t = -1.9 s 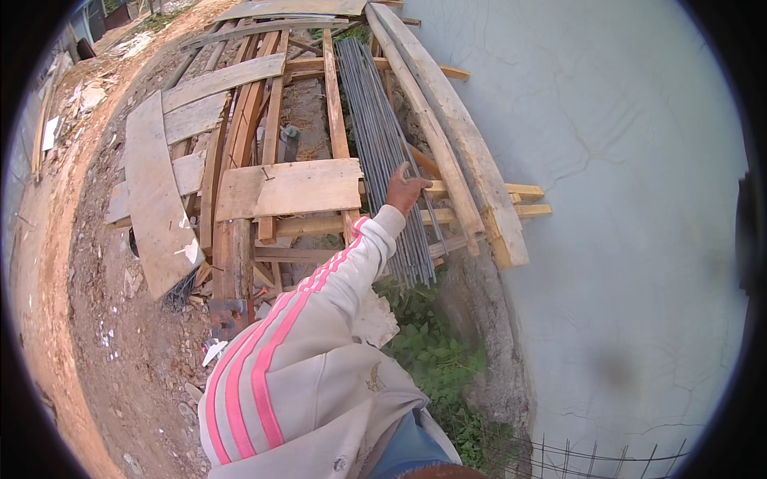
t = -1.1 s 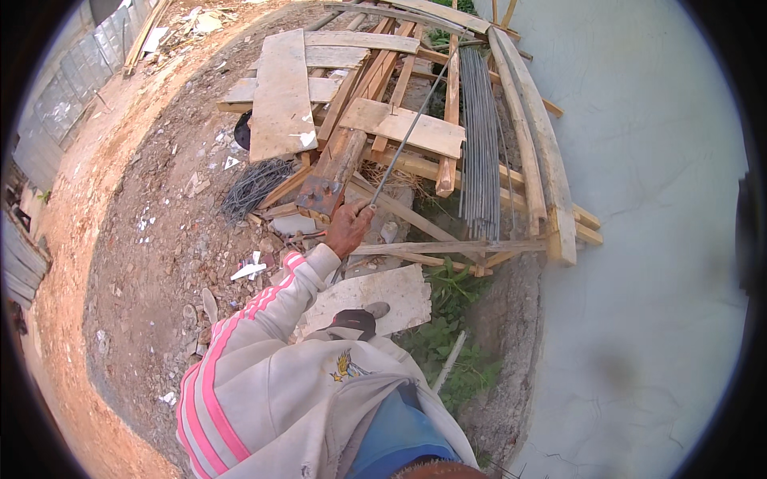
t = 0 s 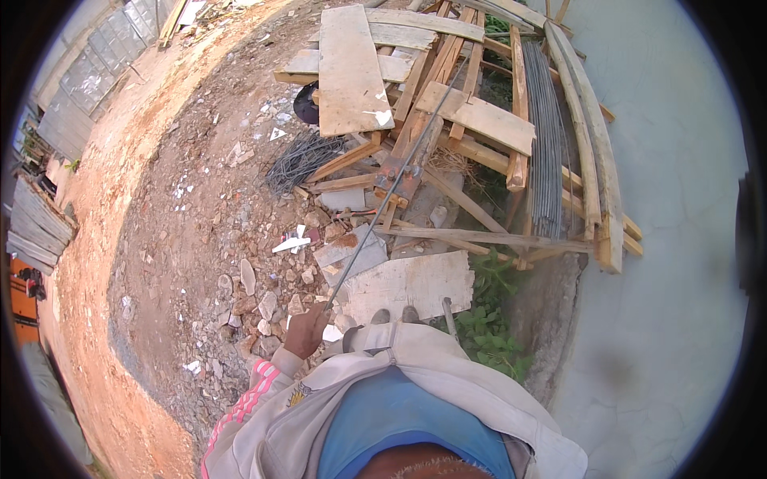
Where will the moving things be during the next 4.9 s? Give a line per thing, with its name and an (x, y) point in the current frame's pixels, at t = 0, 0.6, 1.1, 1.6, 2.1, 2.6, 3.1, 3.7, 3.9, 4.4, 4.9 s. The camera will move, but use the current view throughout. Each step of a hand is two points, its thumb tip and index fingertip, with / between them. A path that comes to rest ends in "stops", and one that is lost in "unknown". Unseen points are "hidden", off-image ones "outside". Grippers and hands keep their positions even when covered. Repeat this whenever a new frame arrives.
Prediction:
thin steel rebar rod: (395, 186) (378, 194) (375, 191) (380, 192) (382, 192) (386, 195) (381, 198) (372, 196) (373, 197) (371, 201) (363, 215)
white pipe bending tool with blue tip: (453, 331) (459, 325) (458, 325) (471, 319) (470, 309) (492, 287) (457, 291) (463, 273) (458, 275) (459, 303) (474, 310)
left hand: (328, 315)/(328, 309) (310, 348)/(311, 353) (310, 355)/(308, 361) (311, 355)/(310, 363) (296, 345)/(297, 348) (283, 321)/(282, 322) (286, 319)/(285, 323) (287, 319)/(287, 323) (287, 319)/(288, 322) (280, 308)/(282, 312) (272, 318)/(272, 321)
right hand: (317, 319)/(329, 312) (449, 341)/(460, 343) (462, 347)/(472, 352) (469, 343)/(479, 348) (469, 335)/(478, 339) (479, 338)/(482, 339) (467, 350)/(462, 360) (484, 327)/(480, 339) (480, 327)/(476, 342) (463, 388)/(470, 391) (479, 415)/(489, 417)

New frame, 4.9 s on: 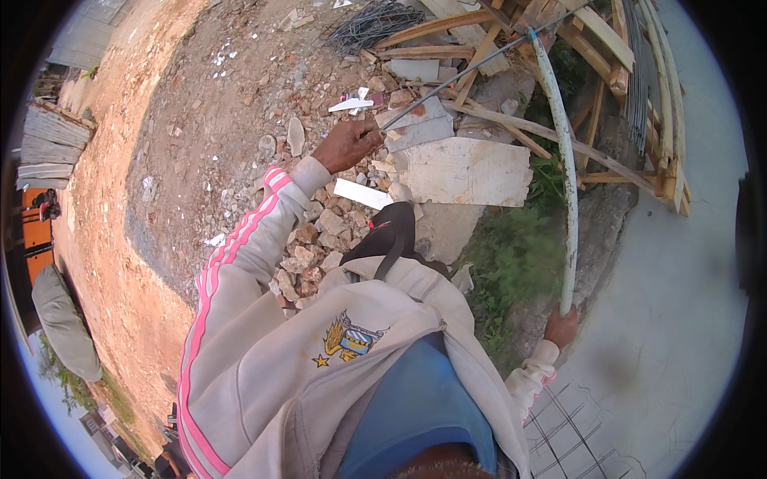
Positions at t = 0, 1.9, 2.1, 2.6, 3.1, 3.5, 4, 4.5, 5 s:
thin steel rebar rod: (523, 40) outside outside outside outside outside outside (518, 6) (515, 10)
white pipe bending tool with blue tip: (570, 186) (496, 227) (482, 214) (438, 189) (401, 155) (377, 116) (385, 99) (414, 70) (451, 94)
left hand: (379, 136)/(372, 143) (311, 17)/(302, 23) outside/(307, 4) outside outside outside outside outside outside
right hand: (558, 300)/(565, 306) (376, 305)/(378, 320) (345, 283)/(348, 298) (283, 217)/(281, 233) (262, 178)/(258, 191) (247, 130)/(238, 140) (246, 111)/(238, 123) (343, 70)/(347, 85) (366, 112)/(370, 119)

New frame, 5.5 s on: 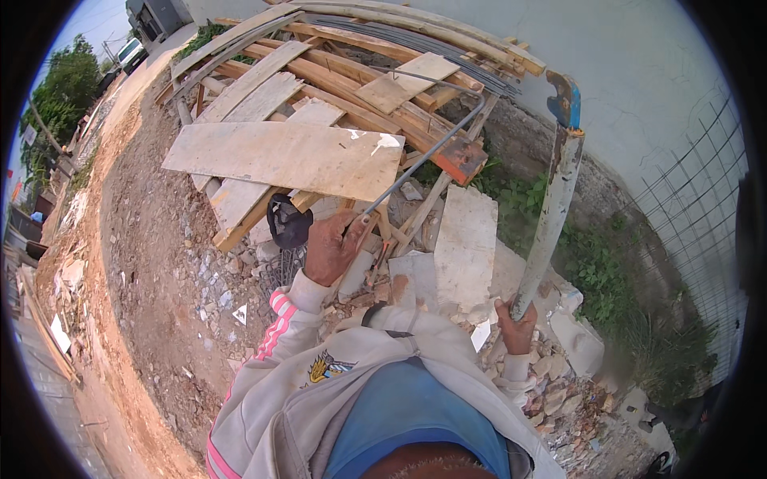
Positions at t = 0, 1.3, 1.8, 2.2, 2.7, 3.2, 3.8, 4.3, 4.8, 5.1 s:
thin steel rebar rod: (482, 99) (444, 114) (446, 142) (439, 126) (445, 134) stops
white pipe bending tool with blue tip: (544, 239) (561, 178) (538, 182) (535, 175) (536, 185) (564, 184) (550, 213) (551, 195) stops
left hand: (363, 222)/(358, 224) (327, 198)/(323, 197) (316, 235)/(304, 242) (309, 189)/(296, 185) (422, 142)/(419, 131) (419, 145)/(417, 139) stops
right hand: (499, 305)/(507, 310) (540, 230)/(548, 239) (535, 235)/(541, 242) (520, 225)/(528, 231) (519, 231)/(526, 239) (568, 244)/(574, 240) (584, 227)/(593, 222) (584, 195)/(587, 188) (584, 195)/(585, 187) (584, 202)/(585, 190)

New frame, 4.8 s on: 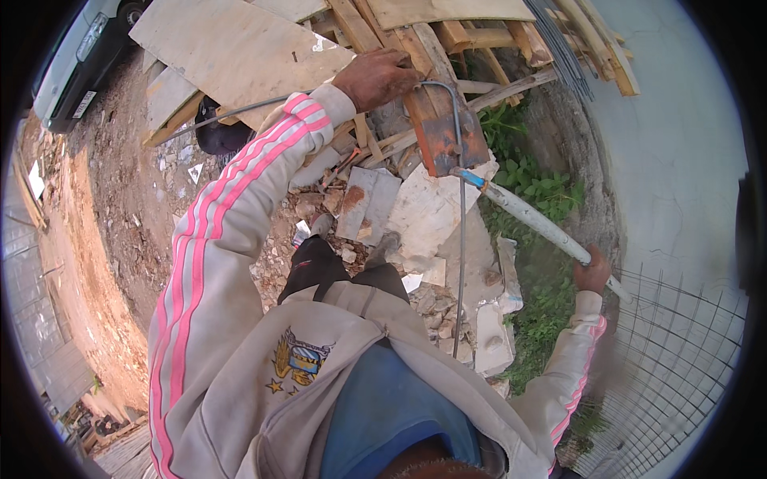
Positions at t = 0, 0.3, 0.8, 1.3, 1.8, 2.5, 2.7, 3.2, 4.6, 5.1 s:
thin steel rebar rod: (453, 91) (453, 89) (466, 89) (475, 99) (442, 94) (372, 99) (379, 97) (411, 93) outside outside
white pipe bending tool with blue tip: (548, 229) (553, 232) (518, 280) (448, 312) (462, 312) (431, 326) (413, 319) (402, 316) (516, 219) (504, 149)
left hand: (407, 88)/(418, 75) (410, 83)/(417, 76) (431, 75)/(433, 66) (450, 79)/(461, 64) (404, 130)/(424, 99) (256, 217)/(262, 199) (257, 189)/(261, 178) (246, 188)/(253, 176) (247, 144)/(265, 161) (350, 85)/(366, 100)
right hand: (578, 257)/(586, 252) (573, 264)/(584, 254) (505, 322)/(519, 326) (414, 347)/(428, 356) (426, 346)/(441, 357) (396, 350)/(410, 362) (376, 343)/(387, 357) (357, 348)/(369, 361) (441, 247)/(450, 246) (456, 206)/(458, 199)

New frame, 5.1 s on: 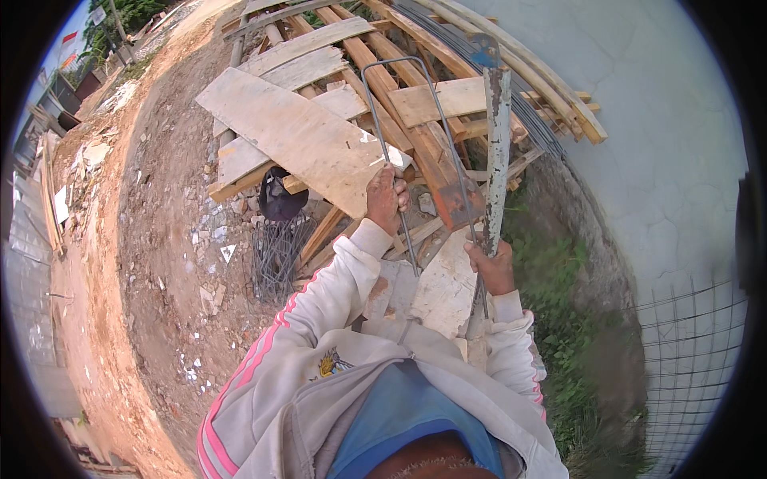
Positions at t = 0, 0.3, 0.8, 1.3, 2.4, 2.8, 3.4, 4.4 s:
thin steel rebar rod: (391, 61) (405, 104) (403, 91) (405, 86) (406, 88) (448, 142) stops
white pipe bending tool with blue tip: (495, 198) (501, 201) (496, 204) (497, 200) (551, 278) (536, 305) (554, 280) (547, 283)
left hand: (390, 164)/(400, 175) (408, 183)/(411, 193) (390, 172)/(384, 178) (415, 133)/(405, 117) (441, 131)/(431, 99) (438, 126)/(434, 96) stops
right hand: (468, 245)/(469, 242) (482, 247)/(485, 250) (472, 229)/(478, 237) (473, 233)/(477, 242) (526, 320)/(532, 321) (554, 334)/(566, 333) (576, 294)/(584, 287) (576, 292)/(581, 287)

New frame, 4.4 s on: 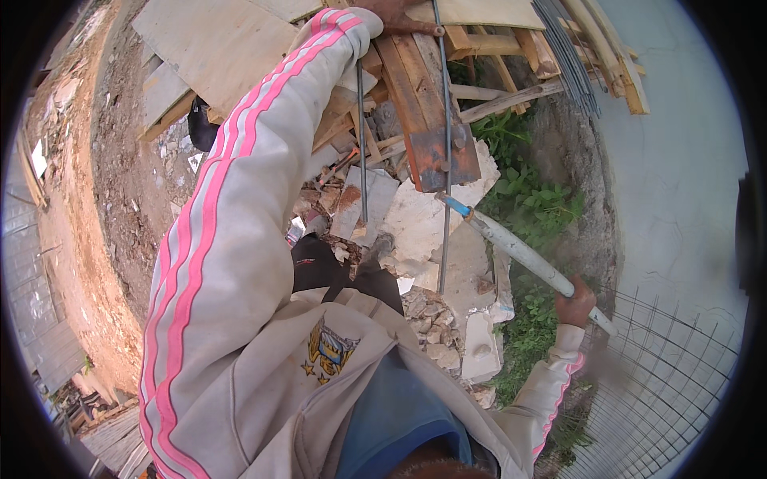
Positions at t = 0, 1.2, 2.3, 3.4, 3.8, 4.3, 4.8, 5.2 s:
thin steel rebar rod: (442, 54) outside outside stops
white pipe bending tool with blue tip: (533, 262) (456, 320) (443, 330) (430, 330) (427, 327) (423, 338) (404, 328) (407, 329)
left hand: (437, 33)/outside (460, 44)/outside (456, 46)/outside (457, 45)/outside (448, 44)/(448, 3) (456, 44)/(458, 2) unknown
right hand: (562, 286)/(568, 284) (429, 357)/(442, 364) (414, 365)/(425, 371) (401, 366)/(410, 374) (397, 367)/(407, 374) (391, 368)/(405, 375) (360, 361)/(378, 369) (375, 359)/(388, 367)

